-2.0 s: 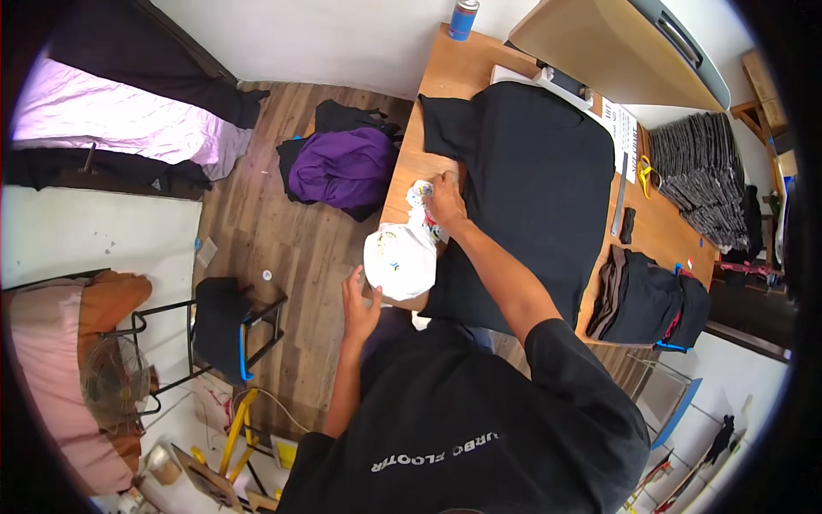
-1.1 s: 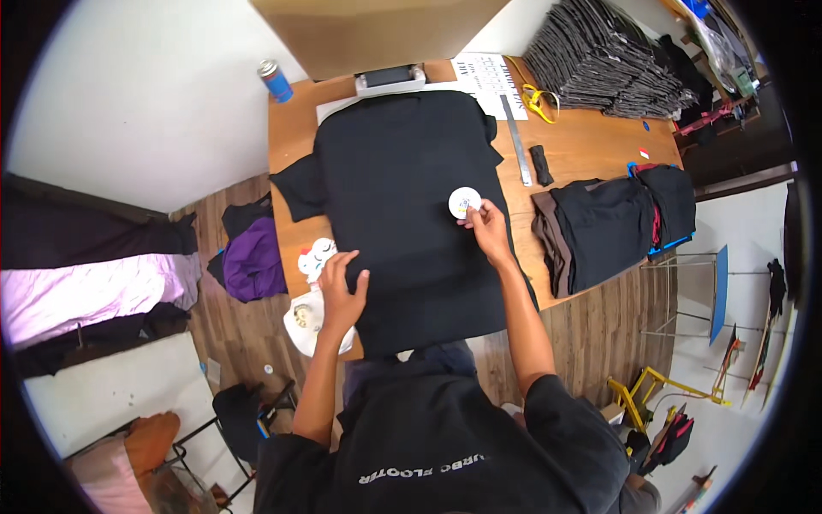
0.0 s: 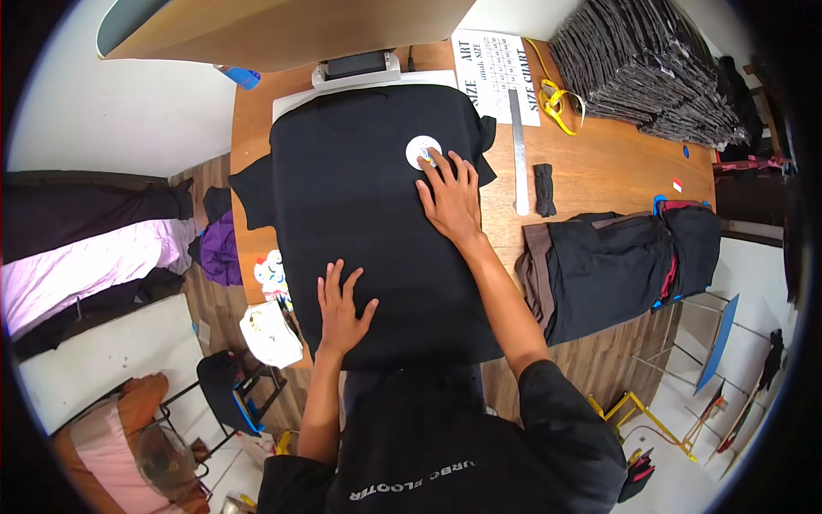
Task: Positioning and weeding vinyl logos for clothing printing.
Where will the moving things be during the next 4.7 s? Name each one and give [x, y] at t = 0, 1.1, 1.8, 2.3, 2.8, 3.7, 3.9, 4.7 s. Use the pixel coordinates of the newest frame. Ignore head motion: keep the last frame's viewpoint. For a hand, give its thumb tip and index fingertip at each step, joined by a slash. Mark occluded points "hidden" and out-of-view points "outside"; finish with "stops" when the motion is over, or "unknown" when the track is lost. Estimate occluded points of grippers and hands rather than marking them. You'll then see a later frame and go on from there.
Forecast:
round white crest logo transfer: [423, 153] [424, 158] [425, 157] [426, 160] [427, 164] [419, 167] [426, 169] [426, 169]
white lined scrap bowl: [271, 334] [271, 334] [271, 334] [271, 334] [271, 334] [271, 334] [271, 334] [175, 388]
right hand: [419, 180]/[420, 158] [430, 190]/[429, 176] [434, 190]/[432, 177] [435, 190]/[434, 181] [435, 191]/[436, 184] [413, 203]/[414, 199] [379, 223]/[379, 218] [193, 357]/[189, 355]

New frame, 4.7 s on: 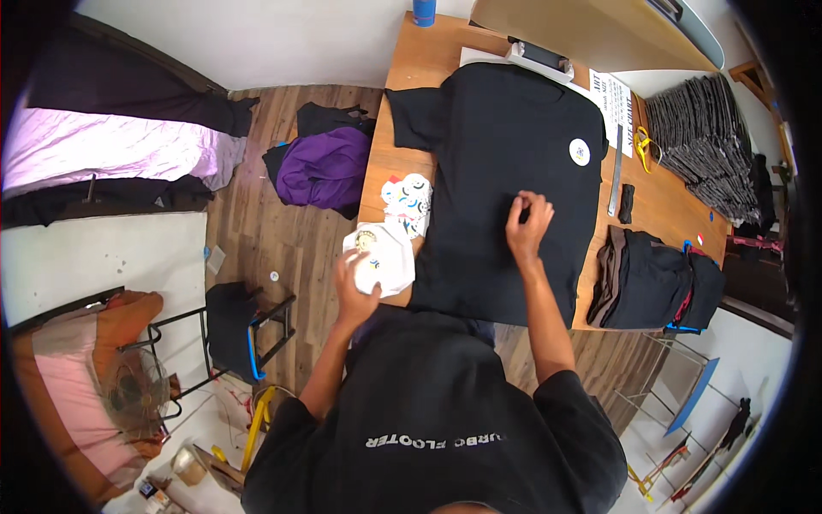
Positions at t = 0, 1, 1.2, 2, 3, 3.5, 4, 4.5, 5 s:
steel ruler: [616, 171] [616, 171] [616, 171] [615, 163] [573, 160] [562, 157] stops
left hand: [373, 278]/[362, 251] [420, 249]/[403, 229] [528, 239]/[519, 207] [628, 224]/[627, 201] unknown
right hand: [518, 196]/[519, 192] [551, 196]/[550, 192] [630, 197]/[628, 194] [661, 187]/[668, 180] [649, 190]/[652, 179] [639, 181]/[641, 172] [634, 176]/[636, 166] stops

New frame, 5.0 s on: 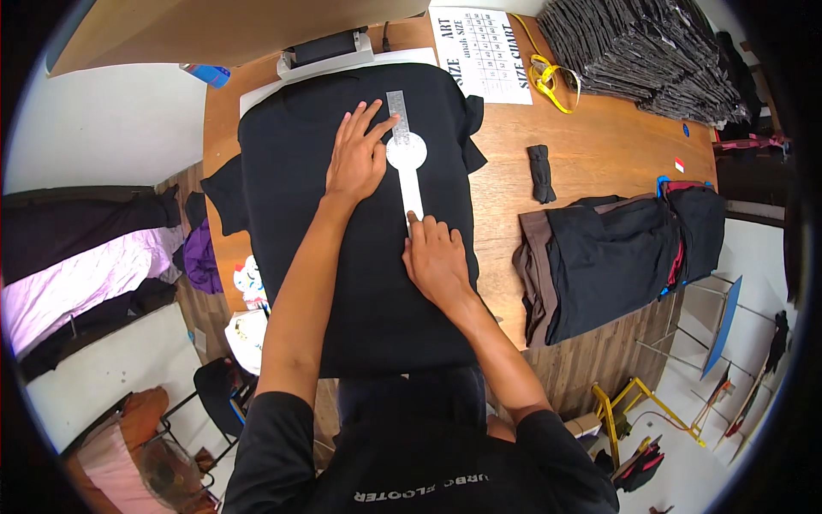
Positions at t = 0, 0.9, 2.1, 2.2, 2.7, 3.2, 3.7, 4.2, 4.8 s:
steel ruler: [407, 164] [406, 163] [444, 142] [443, 142] [440, 138] [441, 140] [441, 137] [446, 148] [410, 169]
left hand: [370, 141]/[391, 115] [366, 139]/[386, 114] [402, 145]/[392, 121] [402, 142]/[391, 119] [404, 132]/[392, 109] unknown
right hand: [407, 237]/[409, 210] [409, 244]/[412, 214] [473, 120]/[479, 106] [472, 118]/[478, 104] [468, 109]/[472, 96] [467, 108]/[472, 95] [468, 106]/[473, 93] [482, 125]/[492, 111] [406, 237]/[410, 201]

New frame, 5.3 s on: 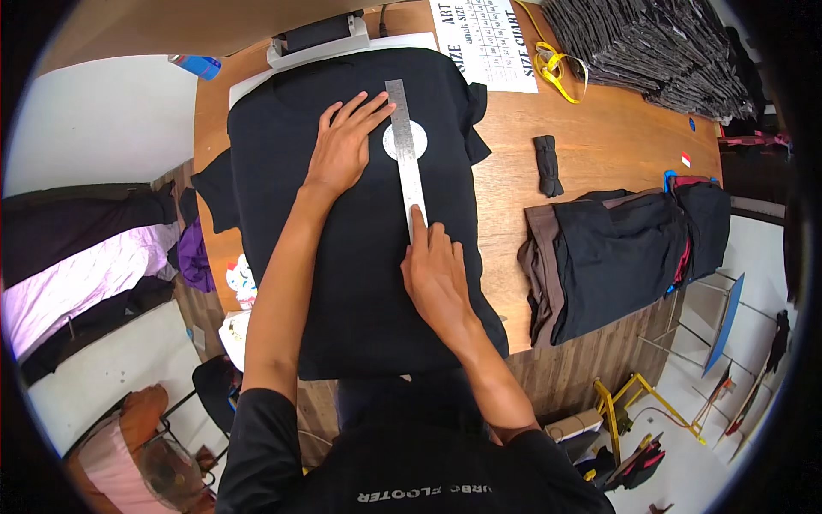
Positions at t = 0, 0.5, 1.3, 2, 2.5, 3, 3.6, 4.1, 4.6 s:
steel ruler: [407, 164] [409, 164] [410, 163] [528, 159] [515, 208] stops
heat press lid: [205, 18] [205, 18] [205, 18] [205, 18] [205, 18] outside [242, 147] [306, 236] [314, 223]
left hand: [356, 128]/[387, 103] [355, 127]/[387, 106] [333, 146]/[380, 111] [362, 498]/[366, 492] [293, 511]/[292, 500] outside/[255, 513] unknown
right hand: [411, 247]/[415, 207] [405, 247]/[411, 209] [407, 299]/[414, 257] [561, 298]/[588, 254] unknown

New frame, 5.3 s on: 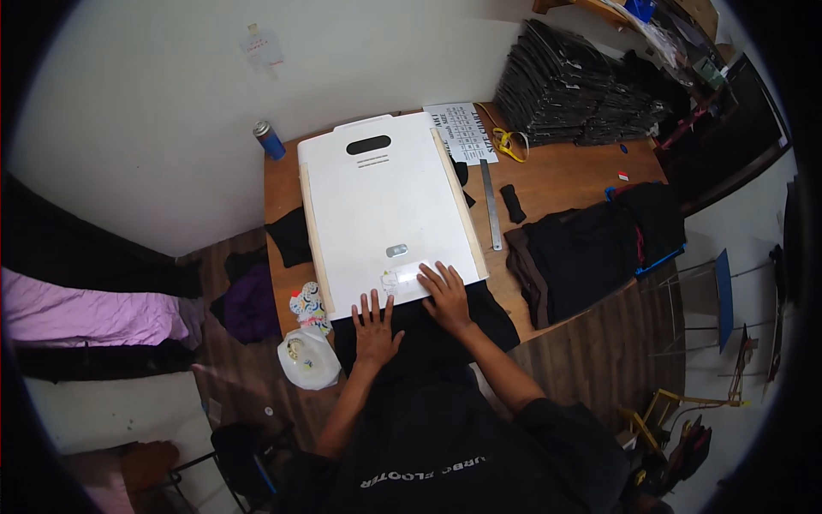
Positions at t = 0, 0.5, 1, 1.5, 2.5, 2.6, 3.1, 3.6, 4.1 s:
white lined scrap bowl: [308, 359] [308, 359] [308, 359] [316, 355] [366, 263] stops
small black thread snips: hidden hidden hidden hidden [284, 347] [294, 344] [298, 347] [328, 353] [389, 284]
right hand: [423, 299]/[416, 276] [415, 309]/[406, 285] [385, 327]/[370, 306] [387, 334]/[373, 314] [391, 316]/[378, 297] [393, 313]/[380, 293] [394, 318]/[379, 297] [326, 354]/[323, 340] [385, 285]/[383, 279]

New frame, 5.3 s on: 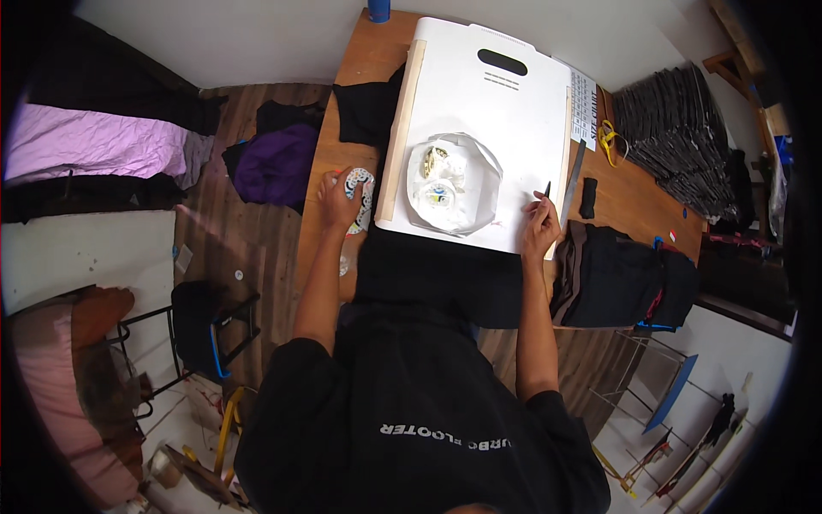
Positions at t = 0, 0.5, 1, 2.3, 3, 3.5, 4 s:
small black thread snips: [545, 195] [554, 193] [563, 199] [575, 203] [548, 248] [538, 273] [534, 290]
round colorful patterned transfer: [358, 184] [369, 182] [380, 187] [386, 183] [516, 241] [521, 269] [519, 280]
left hand: [355, 183]/[346, 167] [370, 184]/[367, 171] [380, 182]/[380, 172] [384, 170]/[383, 161] [503, 236]/[497, 212] [526, 256]/[524, 258] [527, 270]/[524, 274]
right hand: [538, 198]/[532, 190] [549, 198]/[542, 189] [557, 201]/[550, 193] [572, 201]/[564, 193] [525, 248]/[525, 239] [542, 279]/[523, 266] [539, 291]/[523, 295]

